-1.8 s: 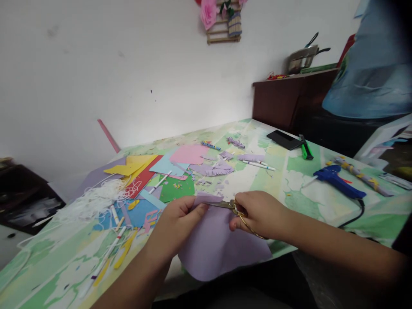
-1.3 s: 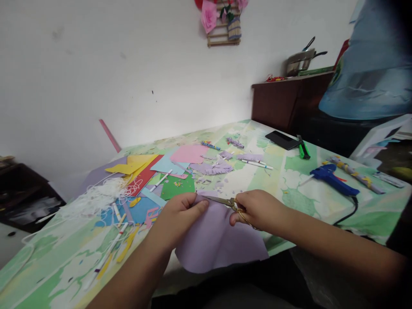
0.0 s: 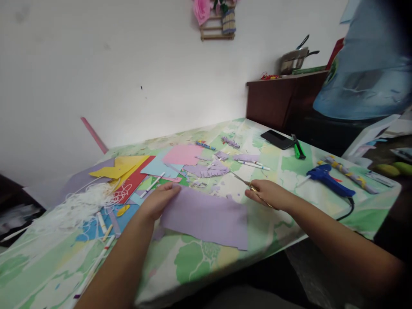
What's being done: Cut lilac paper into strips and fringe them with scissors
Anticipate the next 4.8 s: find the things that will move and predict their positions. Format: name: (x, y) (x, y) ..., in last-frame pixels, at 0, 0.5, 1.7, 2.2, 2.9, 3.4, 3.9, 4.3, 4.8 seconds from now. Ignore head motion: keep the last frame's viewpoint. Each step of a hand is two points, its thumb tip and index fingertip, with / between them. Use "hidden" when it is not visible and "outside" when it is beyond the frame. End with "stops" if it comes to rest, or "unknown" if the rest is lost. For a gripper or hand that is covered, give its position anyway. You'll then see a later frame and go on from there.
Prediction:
gold-handled scissors: (250, 186) (229, 211) (244, 204) (335, 255) outside (296, 304) (293, 299) (291, 293) (296, 308)
lilac paper sheet: (206, 217) (182, 226) (207, 229) (246, 230) (258, 241) stops
left hand: (183, 187)/(182, 192) (156, 211)/(154, 196) (191, 217)/(191, 214) (251, 256)/(256, 242) (262, 268)/(266, 250) (262, 269)/(266, 252) stops
right hand: (245, 192)/(254, 197) (227, 230)/(230, 223) (229, 212)/(236, 219) (318, 258)/(316, 277) outside (286, 298)/outside (286, 293)/outside (289, 295)/outside outside

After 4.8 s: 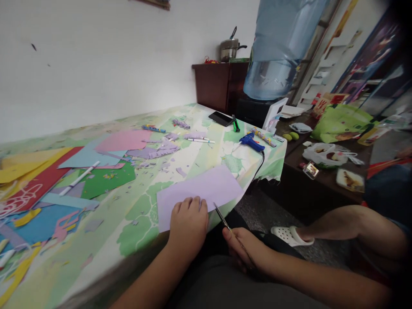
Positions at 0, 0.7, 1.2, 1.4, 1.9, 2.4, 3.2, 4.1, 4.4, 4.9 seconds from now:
gold-handled scissors: (227, 227) (230, 231) (253, 212) (245, 208) (231, 216) (226, 244) (199, 248) (194, 249) (194, 253) (195, 254)
lilac paper sheet: (200, 192) (199, 193) (175, 189) (180, 196) (180, 196) (174, 206) (172, 208) stops
left hand: (205, 212)/(206, 202) (202, 213)/(205, 201) (133, 189)/(125, 175) (179, 226)/(185, 231) (194, 211)/(197, 214) (176, 232)/(176, 233) (180, 231)/(182, 235) (179, 229)/(179, 237) (177, 229)/(178, 240) (176, 230)/(177, 240)
right hand: (224, 229)/(231, 251) (228, 234)/(240, 257) (256, 212)/(250, 228) (244, 214)/(238, 227) (229, 224)/(235, 233) (226, 252)/(240, 264) (195, 254)/(210, 272) (190, 253)/(202, 274) (187, 259)/(203, 277) (186, 267)/(200, 278)

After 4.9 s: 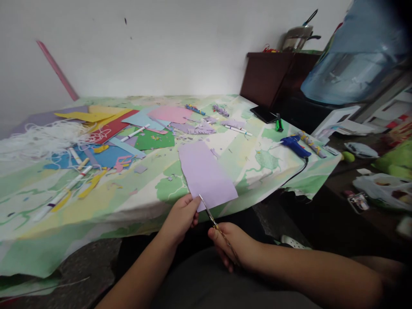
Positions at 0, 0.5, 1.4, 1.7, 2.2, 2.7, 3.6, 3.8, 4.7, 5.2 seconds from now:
gold-handled scissors: (214, 224) (214, 223) (212, 217) (215, 221) (208, 212) (201, 201) (210, 221) (218, 224) (216, 221) (214, 219)
lilac paper sheet: (206, 174) (205, 175) (203, 177) (200, 175) (199, 174) (197, 169) (197, 177) stops
left hand: (203, 197)/(201, 206) (201, 198)/(199, 209) (200, 201)/(199, 211) (196, 198)/(195, 208) (198, 199)/(195, 212) (197, 201)/(193, 212) (192, 191)/(190, 206) (193, 193)/(191, 207) (198, 198)/(198, 209) (198, 197)/(198, 208)
right hand: (205, 230)/(214, 245) (205, 229)/(216, 248) (206, 215)/(210, 244) (208, 221)/(216, 250) (204, 209)/(208, 240) (196, 197)/(194, 224) (200, 221)/(210, 238) (209, 225)/(216, 239) (208, 223)/(216, 240) (207, 226)/(212, 235)

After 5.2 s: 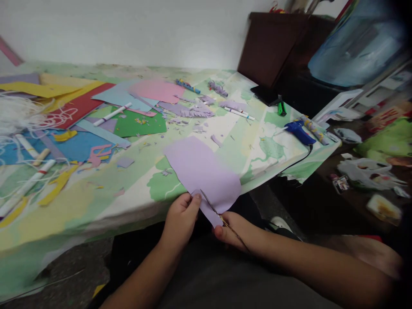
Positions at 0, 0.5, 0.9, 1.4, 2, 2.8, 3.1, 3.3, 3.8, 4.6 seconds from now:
gold-handled scissors: (221, 219) (221, 221) (228, 223) (228, 225) (227, 224) (229, 218) (298, 188) (258, 181) (241, 167) (269, 104)
lilac paper sheet: (203, 173) (204, 173) (212, 174) (216, 176) (211, 173) (214, 173) (217, 174) (219, 176) (212, 165) (254, 117)
narrow lilac paper strip: hidden hidden hidden hidden hidden (210, 217) (190, 218) (179, 210) (148, 175) (162, 135)
left hand: (200, 194)/(201, 205) (201, 196)/(203, 205) (209, 195)/(208, 205) (210, 195)/(209, 206) (207, 193)/(206, 203) (203, 192)/(204, 200) (191, 188)/(193, 197) (189, 180)/(188, 186) (160, 143)/(158, 153) (170, 119)/(171, 120)
right hand: (216, 231)/(218, 235) (214, 229)/(223, 241) (221, 229)/(226, 242) (219, 233)/(228, 243) (218, 234)/(228, 239) (243, 236)/(240, 247) (285, 197)/(278, 210) (242, 188)/(251, 187) (237, 174)/(243, 177) (261, 113)/(268, 117)

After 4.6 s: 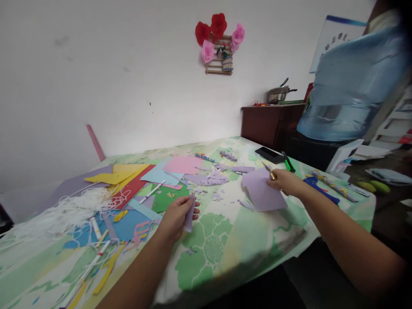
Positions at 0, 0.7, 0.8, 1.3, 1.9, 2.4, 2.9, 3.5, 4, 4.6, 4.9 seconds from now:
gold-handled scissors: (272, 174) (210, 198) (220, 186) (247, 192) (208, 208) (209, 212) stops
lilac paper sheet: (263, 189) (236, 188) stops
narrow lilac paper strip: (190, 215) (191, 204) (193, 202) (201, 209) stops
left hand: (196, 201)/(196, 200) (197, 201)/(197, 203) (197, 201)/(198, 204) (203, 210)/(205, 211) (199, 208)/(202, 210) (200, 211)/(204, 215) stops
right hand: (268, 182)/(275, 185) (208, 212)/(214, 198) (216, 200)/(225, 191) (240, 206)/(250, 198) (208, 231)/(213, 213) (208, 236)/(215, 218) (209, 234)/(218, 219) stops

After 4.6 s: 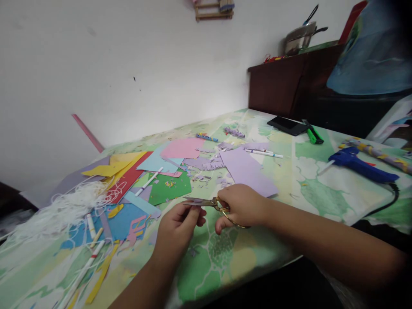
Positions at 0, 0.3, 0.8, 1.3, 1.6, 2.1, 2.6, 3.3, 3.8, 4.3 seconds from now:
narrow lilac paper strip: (196, 205) (196, 205) (197, 206) (197, 208) (197, 215) (196, 213) (197, 212) (197, 212) (194, 215) (194, 218)

